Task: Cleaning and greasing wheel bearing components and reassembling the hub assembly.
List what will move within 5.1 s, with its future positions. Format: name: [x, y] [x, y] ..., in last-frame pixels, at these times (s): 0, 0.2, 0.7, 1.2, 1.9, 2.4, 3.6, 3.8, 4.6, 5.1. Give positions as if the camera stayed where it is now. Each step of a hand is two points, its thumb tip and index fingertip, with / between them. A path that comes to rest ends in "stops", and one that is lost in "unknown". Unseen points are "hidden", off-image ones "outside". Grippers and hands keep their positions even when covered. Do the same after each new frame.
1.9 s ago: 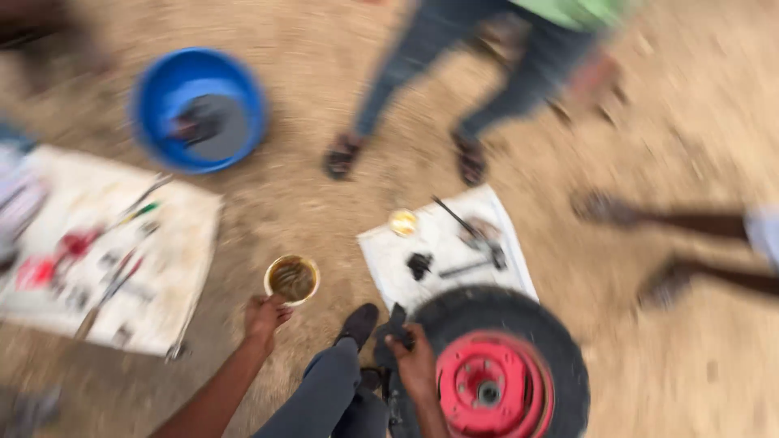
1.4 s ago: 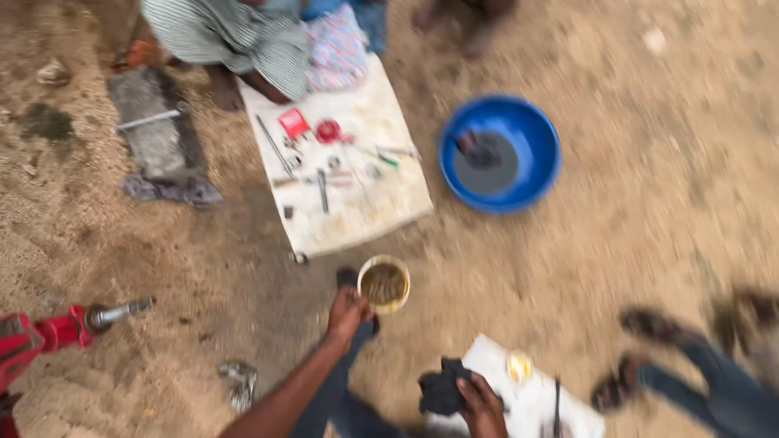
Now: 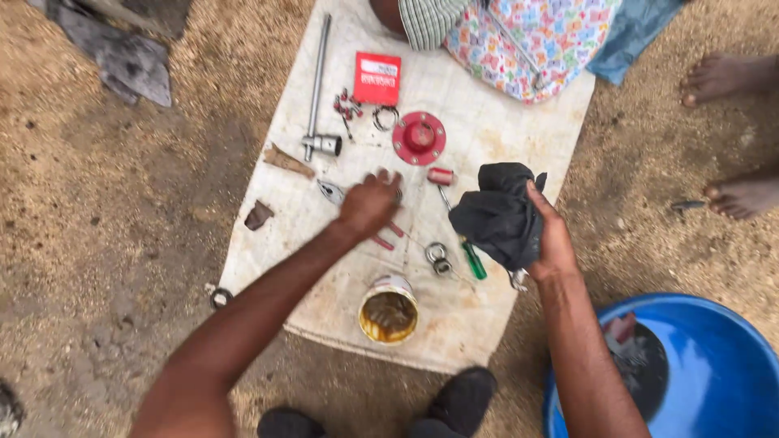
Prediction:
black rag: [499, 217] [490, 218] [450, 198] [415, 187] [428, 172] [384, 188] [390, 184] [395, 194] stops
tapered roller bearing: hidden hidden [474, 196] [451, 186] [411, 168] hidden hidden hidden [384, 170] [394, 181]
left hand: [395, 208]/[396, 180] [395, 210]/[403, 191] [439, 193]/[439, 193] [397, 193]/[403, 169] [401, 191]/[405, 143] [363, 148]/[384, 147] [366, 163]/[374, 136] [380, 178]/[380, 144] [371, 182]/[354, 122] [363, 188]/[344, 120]
right hand: [532, 185]/[505, 183] [508, 193]/[497, 189] [474, 193]/[469, 174] [419, 210]/[426, 177] [439, 155]/[433, 143] [406, 200]/[394, 184] [401, 180]/[400, 161] [406, 164]/[401, 164] [438, 160]/[424, 142] [405, 190]/[404, 162]

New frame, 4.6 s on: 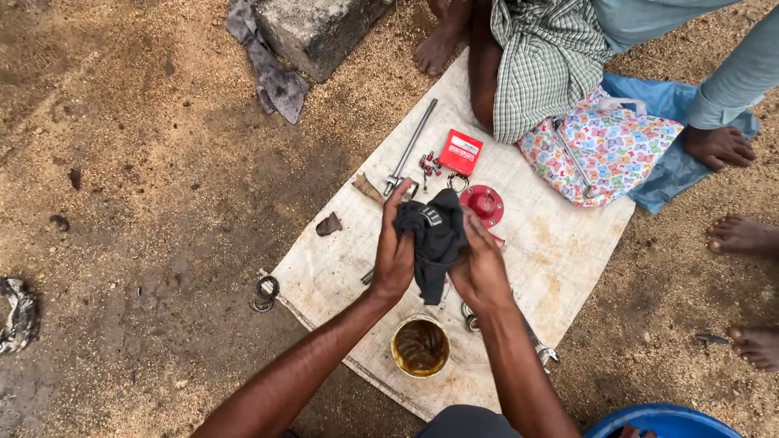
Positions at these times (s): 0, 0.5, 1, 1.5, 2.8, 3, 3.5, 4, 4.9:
black rag: [433, 241] [432, 239] [452, 235] [434, 238] [442, 231] [438, 222] [440, 213] [439, 222] [431, 242]
tapered roller bearing: [431, 217] [440, 223] [452, 231] hidden hidden hidden hidden hidden [400, 202]
left hand: [415, 228]/[408, 182] [407, 233]/[404, 178] [431, 244]/[429, 199] [422, 238]/[432, 195] [424, 221]/[412, 165] [418, 208]/[407, 154] [431, 193]/[449, 172] [402, 175]/[450, 170] [387, 172]/[408, 168]
right hand: [467, 219]/[457, 205] [443, 235]/[444, 215] [492, 215]/[479, 199] [454, 214]/[453, 206] [454, 200]/[451, 188] [439, 216]/[445, 190] [455, 201]/[463, 188] [460, 202]/[470, 193] [435, 229]/[436, 215]

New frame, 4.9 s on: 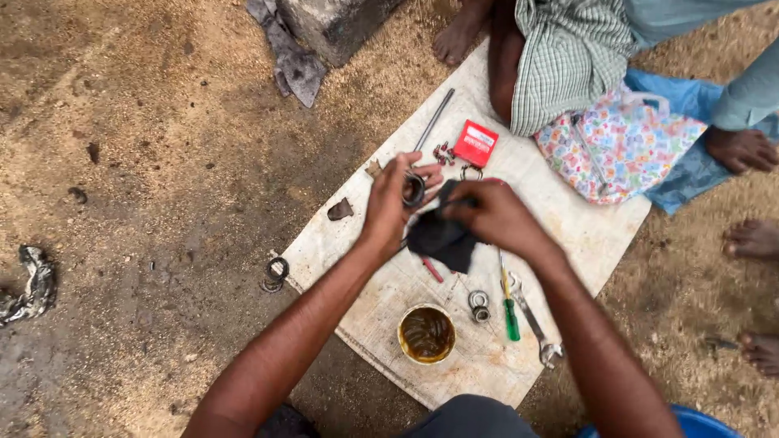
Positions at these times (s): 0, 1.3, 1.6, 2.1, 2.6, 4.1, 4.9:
black rag: [444, 231] [545, 263] stops
tapered roller bearing: [413, 189] [415, 256] [455, 245] [485, 241] [490, 211] [459, 231] [502, 228]
left hand: [402, 156]/[422, 154] [418, 245]/[417, 246] [451, 235]/[459, 231] [470, 216]/[488, 202] [465, 199]/[477, 193] [454, 228]/[462, 214] [495, 216]/[498, 217]
right hand: [448, 218]/[449, 205] [443, 347]/[432, 324] [486, 270]/[484, 226] [510, 242]/[547, 218] [494, 218]/[520, 216] [490, 260]/[485, 204] [508, 240]/[539, 234]

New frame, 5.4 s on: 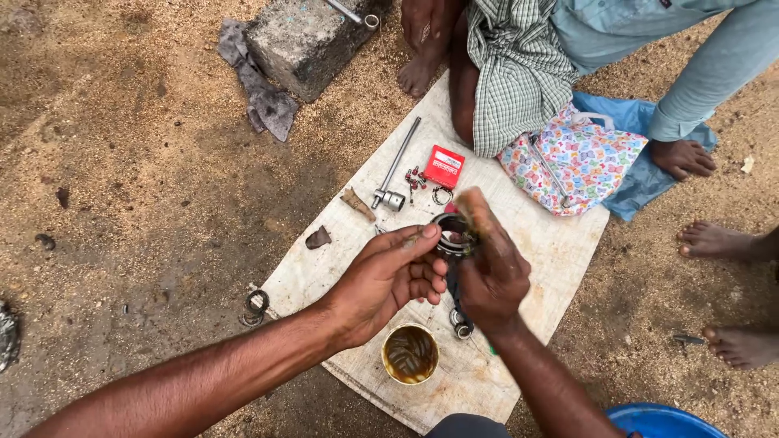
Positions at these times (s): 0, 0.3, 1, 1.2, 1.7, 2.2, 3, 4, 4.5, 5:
left hand: [428, 228]/[445, 246] [423, 223]/[444, 255] [423, 218]/[442, 241] [426, 226]/[454, 240] [422, 218]/[436, 251] [423, 229]/[453, 246] [423, 223]/[447, 236] [421, 226]/[454, 234] [417, 220]/[436, 250] [421, 228]/[451, 249]
right hand: [464, 243]/[479, 213] [459, 256]/[493, 218] [455, 231]/[478, 226] [470, 226]/[481, 199] [454, 246]/[483, 238] [478, 233]/[487, 224] [464, 232]/[474, 195] [470, 228]/[481, 210] [453, 247]/[481, 239] [479, 248]/[502, 237]

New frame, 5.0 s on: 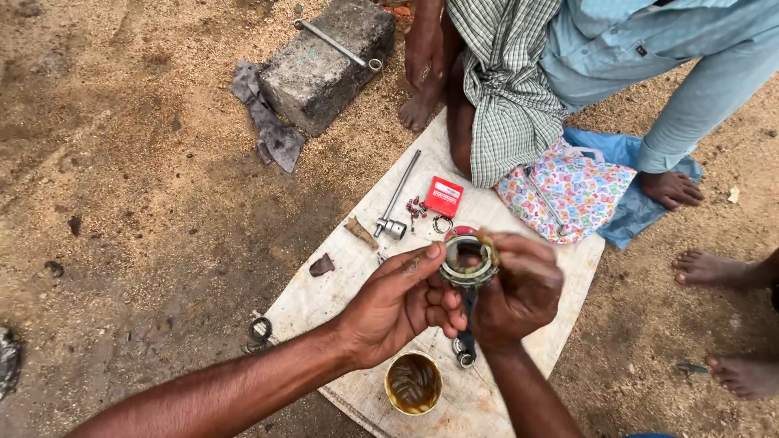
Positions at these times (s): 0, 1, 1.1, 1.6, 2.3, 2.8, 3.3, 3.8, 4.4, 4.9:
tapered roller bearing: [467, 259] [466, 260] [455, 262] [466, 247] [470, 266] [466, 273] [453, 256] [460, 263] [455, 236] [443, 243]
left hand: [430, 247]/[460, 268] [431, 236]/[453, 271] [427, 235]/[447, 270] [435, 242]/[456, 257] [438, 240]/[461, 279] [462, 284]/[445, 291] [446, 272]/[439, 262] [452, 265]/[433, 271] [447, 254]/[443, 252] [421, 236]/[437, 250]
right hand: [488, 267]/[511, 256] [476, 272]/[510, 242] [460, 272]/[483, 262] [474, 258]/[498, 229] [466, 283]/[510, 270] [506, 289]/[488, 277] [481, 324]/[461, 260] [506, 290]/[464, 276] [464, 329]/[448, 243] [462, 261]/[486, 203]

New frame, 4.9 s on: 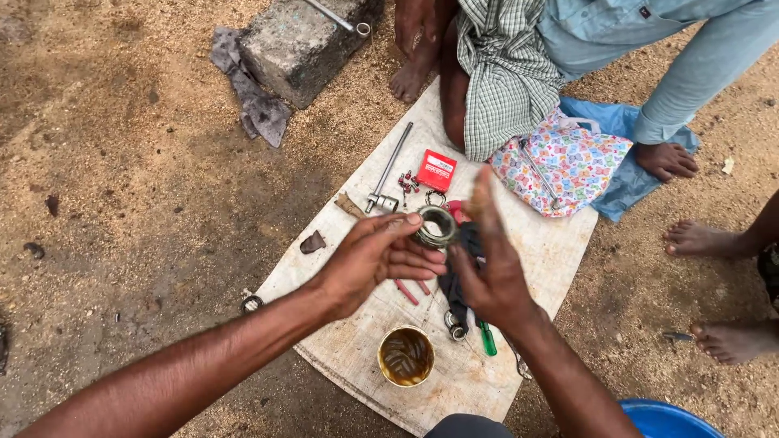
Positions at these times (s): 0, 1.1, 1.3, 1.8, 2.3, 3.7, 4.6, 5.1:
tapered roller bearing: [435, 226] [408, 221] [389, 216] [401, 234] [405, 240] [425, 239] [424, 250] [407, 245]
left hand: [413, 219]/[428, 233] [388, 209]/[409, 227] [370, 205]/[387, 220] [385, 222]/[400, 241] [383, 229]/[398, 248] [402, 244]/[419, 251] [392, 243]/[417, 259] [384, 225]/[403, 252]
right hand: [454, 244]/[480, 185] [432, 265]/[440, 253] [431, 364]/[415, 345] [437, 360]/[424, 346] [437, 306]/[433, 286] [446, 244]/[451, 219] [445, 252]/[447, 232] [418, 256]/[433, 243]

